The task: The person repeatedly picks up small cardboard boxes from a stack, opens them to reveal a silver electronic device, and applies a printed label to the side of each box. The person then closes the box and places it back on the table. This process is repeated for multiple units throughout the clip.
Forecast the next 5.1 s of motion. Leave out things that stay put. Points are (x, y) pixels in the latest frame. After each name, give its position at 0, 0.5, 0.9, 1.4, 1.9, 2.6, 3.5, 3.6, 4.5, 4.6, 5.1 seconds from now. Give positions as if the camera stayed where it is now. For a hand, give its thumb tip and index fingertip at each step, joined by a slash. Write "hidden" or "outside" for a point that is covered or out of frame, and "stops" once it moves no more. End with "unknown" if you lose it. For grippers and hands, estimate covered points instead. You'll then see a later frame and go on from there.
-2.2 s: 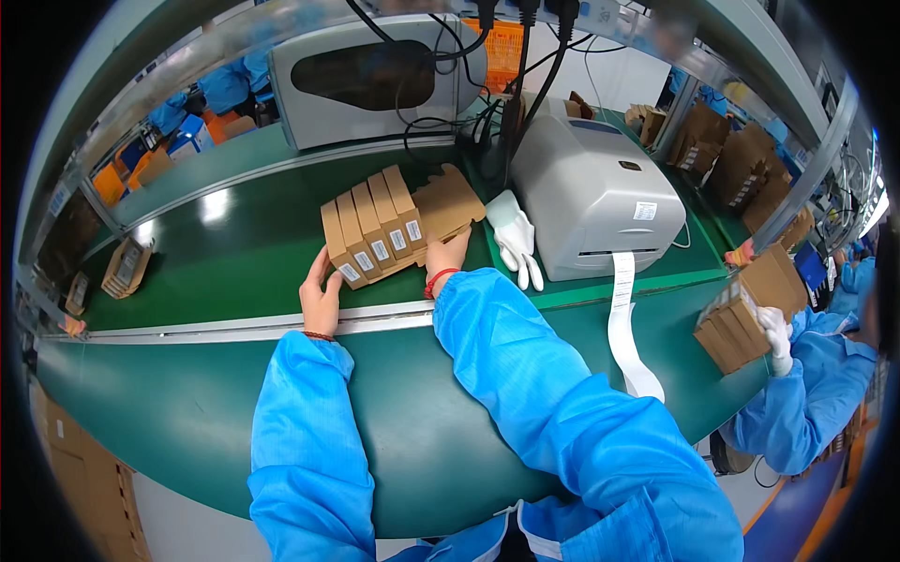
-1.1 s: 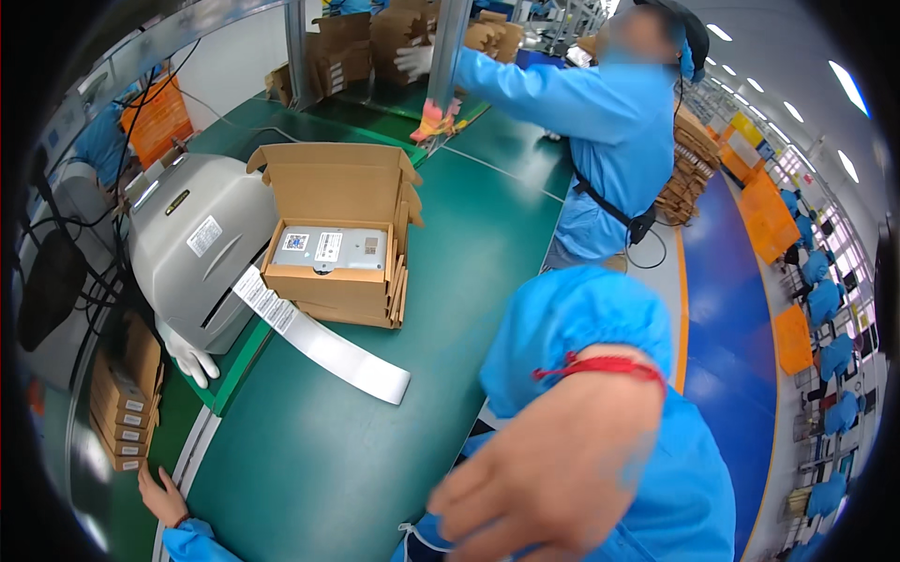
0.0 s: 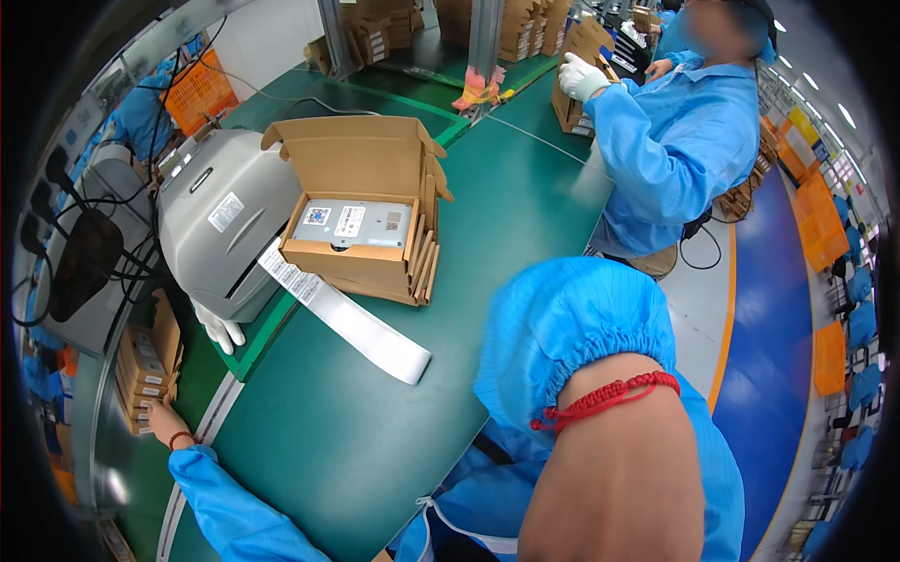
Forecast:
stack of five open cardboard boxes: (146, 368) (135, 404) stops
stack of five open cardboard boxes: (359, 232) (359, 232) (371, 228) (507, 359) (285, 438) (263, 443) (263, 443) (263, 443) (263, 443) (263, 443) (270, 434)
long white strip of label backing paper: (368, 334) (368, 334) (368, 334) (343, 303) (342, 345) (364, 328) (374, 319) (392, 317) hidden hidden hidden
white strip of printed labels: (288, 274) (288, 274) (288, 274) (288, 274) (288, 274) (298, 269) (313, 280) (315, 281) (300, 280) stops
left hand: (163, 394)/(160, 404) (197, 426)/(192, 426) (435, 400)/(418, 362) (403, 280)/(382, 253) (239, 476)/(221, 452) (256, 291)/(280, 261) (314, 271)/(320, 265) (307, 278)/(316, 269) (192, 430)/(181, 404) (212, 463)/(180, 428) (312, 487)/(331, 513)
right hand: (672, 559)/(643, 557) (517, 198)/(533, 162) (432, 191)/(432, 180) (592, 320)/(601, 285) (360, 463)/(319, 401) (332, 293)/(332, 287) (359, 269)/(353, 281) (396, 281)/(392, 288) (566, 262)/(567, 261) (599, 262)/(600, 257) (349, 461)/(327, 393)

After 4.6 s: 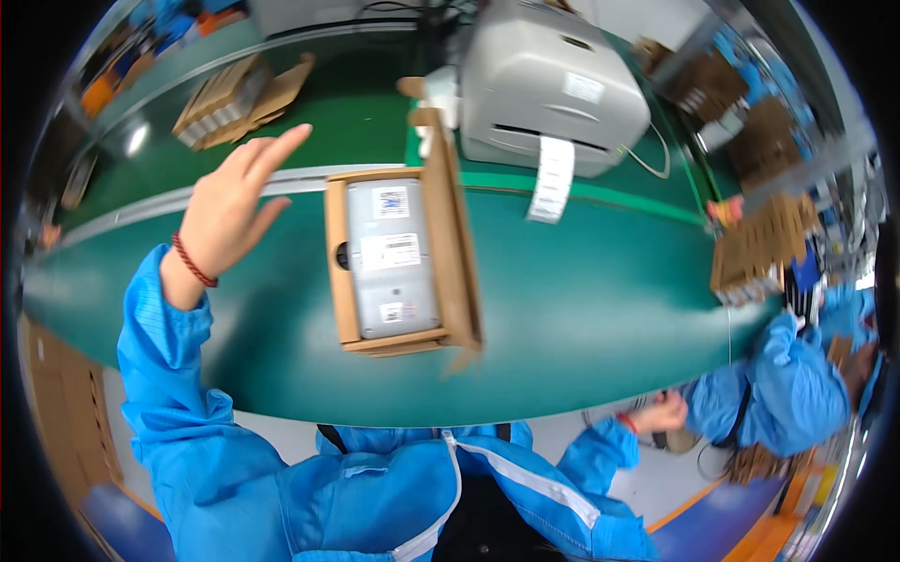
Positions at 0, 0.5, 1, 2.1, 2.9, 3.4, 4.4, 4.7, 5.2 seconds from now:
stack of five open cardboard boxes: (397, 259) (412, 256) (432, 253) (491, 314) (467, 292) (461, 285) (455, 283) (456, 281) (466, 282)
white strip of printed labels: (553, 178) (553, 178) hidden (555, 188) (532, 152) (532, 152) (532, 152) (532, 152) (555, 179)
white barcode label: hidden hidden hidden hidden (510, 285) (460, 268) (456, 258) (470, 282) (461, 281)
left hand: (278, 205)/(300, 139) (355, 331)/(367, 382) (389, 348)/(407, 395) (468, 409)/(481, 398) (466, 391)/(482, 391) (468, 382)/(482, 384) (459, 377)/(474, 380) stops
right hand: (678, 397)/(679, 395) (446, 354)/(498, 282) (502, 302)/(514, 277) (559, 225)/(562, 200) (540, 268)/(529, 263) (482, 262)/(486, 251) (471, 256)/(490, 241) (500, 232)/(517, 212) (558, 208)/(562, 180)

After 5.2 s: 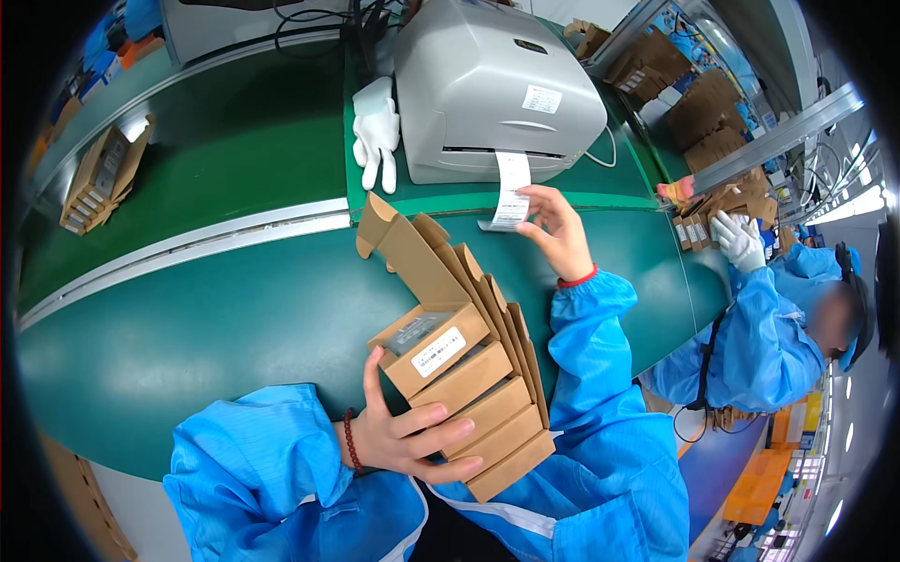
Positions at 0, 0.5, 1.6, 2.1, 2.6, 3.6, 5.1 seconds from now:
stack of five open cardboard boxes: (461, 382) (462, 375) (458, 380) (467, 376) (472, 374) stops
white strip of printed labels: (512, 191) (515, 194) (515, 193) (515, 193) (538, 183) (528, 199) (528, 199)
white barcode label: (439, 351) (438, 344) (441, 346) (437, 338) (446, 335) (451, 334) (440, 325)
white barcode label: hidden hidden (454, 389) (458, 378) (468, 375) (474, 376) (465, 368)
left hand: (464, 452)/(481, 458) (464, 450)/(478, 455) (460, 446)/(479, 463) (460, 444)/(476, 457) (466, 440)/(484, 455) (480, 436)/(495, 450) (473, 434)/(485, 444)
right hand: (520, 226)/(522, 193) (535, 226)/(539, 217) (476, 377)/(487, 369) (537, 219)/(545, 189) (566, 205)/(571, 200) (518, 404)/(531, 396) (609, 349)/(615, 345)

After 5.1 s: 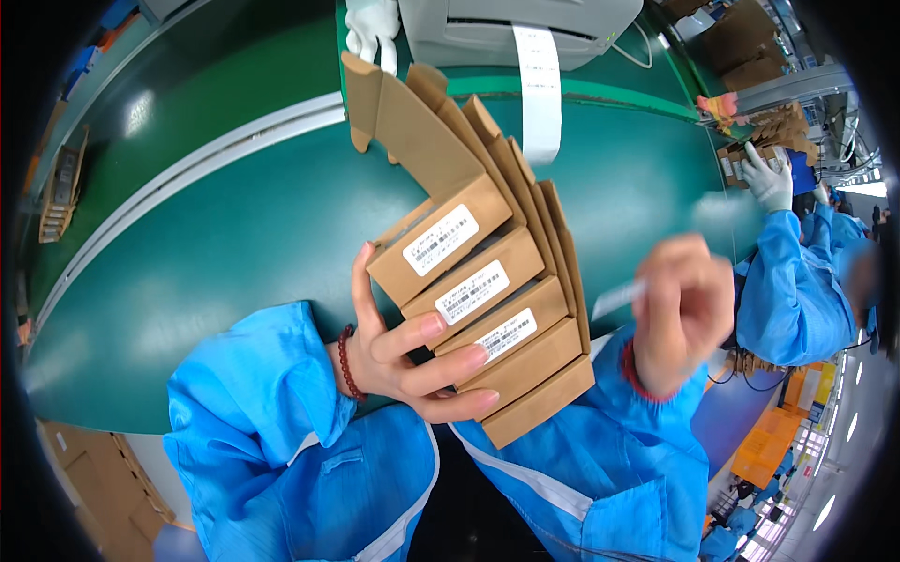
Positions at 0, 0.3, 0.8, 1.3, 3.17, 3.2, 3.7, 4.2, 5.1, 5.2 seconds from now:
stack of five open cardboard boxes: (481, 292) (480, 289) (480, 288) (481, 286) (482, 284) (482, 285) (481, 284) (501, 290) (514, 279) (508, 281)
white barcode label: (440, 239) (441, 226) (440, 226) (434, 227) (434, 210) (433, 211) (432, 212) (454, 200) (473, 199) (467, 205)
white barcode label: (472, 292) (473, 283) (474, 283) (465, 279) (466, 267) (466, 267) (464, 269) (487, 269) (506, 266) (499, 270)
white barcode label: (505, 336) (507, 330) (510, 330) (500, 323) (502, 317) (502, 317) (502, 319) (526, 326) (542, 316) (533, 317)
white barcode label: (619, 298) (546, 381) (524, 374) (517, 362) (520, 359) (521, 360) (520, 361) (539, 372) (553, 360) (546, 359)
white barcode label: hidden hidden hidden hidden (546, 405) (545, 404) (543, 395) (552, 396) (571, 398) (562, 387)
left hand: (483, 375)/(496, 391) (486, 386)/(493, 392) (494, 376)/(496, 388) (480, 364)/(486, 380) (484, 362)/(489, 379) (484, 363)/(488, 380) (484, 356)/(482, 384) (492, 387)/(501, 404) (496, 369)/(512, 367) (491, 368)/(507, 367)
right hand: (655, 276)/(662, 273) (570, 367)/(589, 350) (544, 368)/(571, 342) (598, 101)/(609, 68) (569, 392)/(584, 382) (569, 392)/(584, 382) (584, 358)/(601, 339) (585, 410)/(593, 394) (637, 399)/(606, 338) (625, 398)/(585, 319)

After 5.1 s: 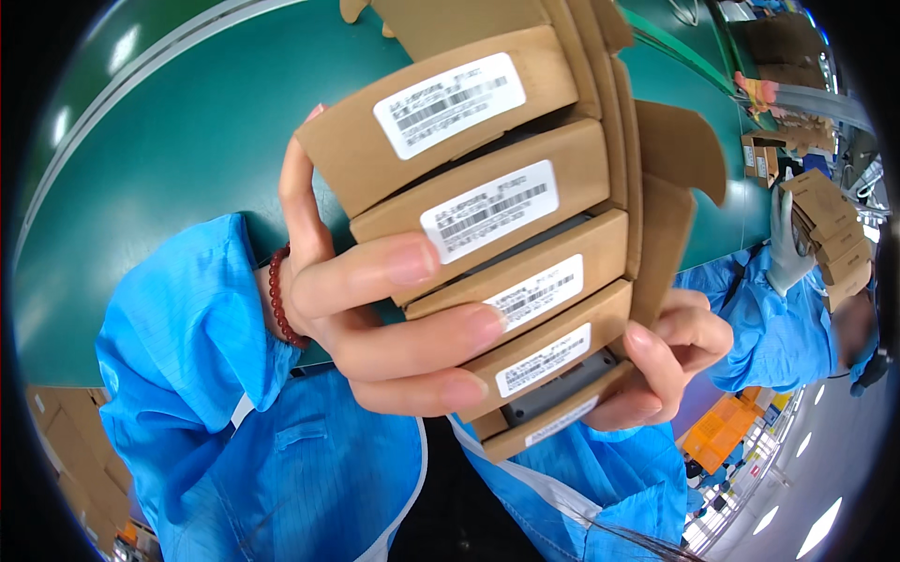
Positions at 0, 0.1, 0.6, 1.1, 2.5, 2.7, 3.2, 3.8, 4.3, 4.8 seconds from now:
stack of five open cardboard boxes: (499, 232) (492, 236) (442, 263) (484, 253) hidden hidden hidden hidden hidden hidden
white barcode label: (450, 105) (439, 112) (416, 140) (482, 133) hidden hidden hidden hidden hidden hidden
white barcode label: (489, 211) (478, 215) (455, 242) (516, 241) hidden hidden hidden hidden hidden hidden
white barcode label: (534, 292) (521, 294) (493, 321) (544, 315) hidden hidden hidden hidden hidden hidden
white barcode label: (543, 360) (533, 359) (504, 422) hidden hidden hidden hidden hidden hidden hidden
white barcode label: (561, 420) (551, 403) hidden hidden hidden hidden hidden hidden hidden hidden
left hand: (459, 355)/(482, 372) (453, 353)/(474, 370) (427, 370)/(437, 387) (443, 377)/(455, 394) unknown
right hand: (646, 430)/(618, 336) (634, 430)/(596, 307) (586, 464)/(556, 378) (604, 450)/(575, 395) unknown

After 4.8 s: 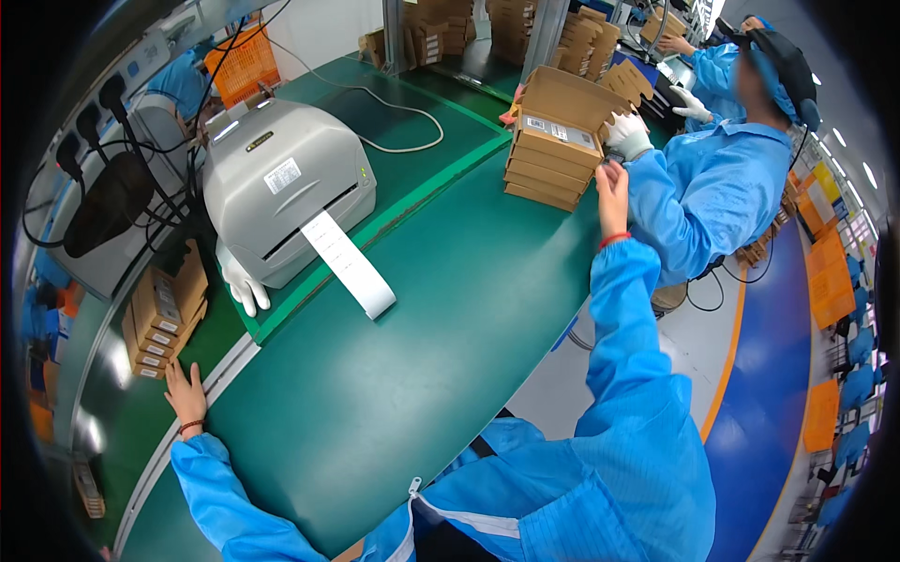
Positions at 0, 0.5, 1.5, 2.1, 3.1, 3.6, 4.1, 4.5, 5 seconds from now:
stack of five open cardboard boxes: (159, 320) (143, 343) stops
stack of five open cardboard boxes: (558, 152) (538, 155) (381, 451) (412, 413) (362, 420) (361, 402) (347, 396) (344, 395) (350, 391)
white strip of printed labels: (349, 264) (349, 264) (349, 264) (349, 264) (349, 264) (336, 238) (286, 268) stops
left hand: (193, 365)/(174, 360) (190, 351)/(165, 354) (425, 495)/(420, 510) (410, 497)/(437, 496) (395, 471)/(393, 480) (403, 452)/(394, 461) (402, 447)/(392, 447) stops
right hand: (600, 167)/(609, 159) (577, 141)/(582, 149) (433, 449)/(416, 418) (468, 397)/(458, 385) (366, 253)/(356, 235) (369, 235)/(366, 230) (327, 373)/(319, 363) (328, 369)/(324, 361) (335, 358)/(328, 336)

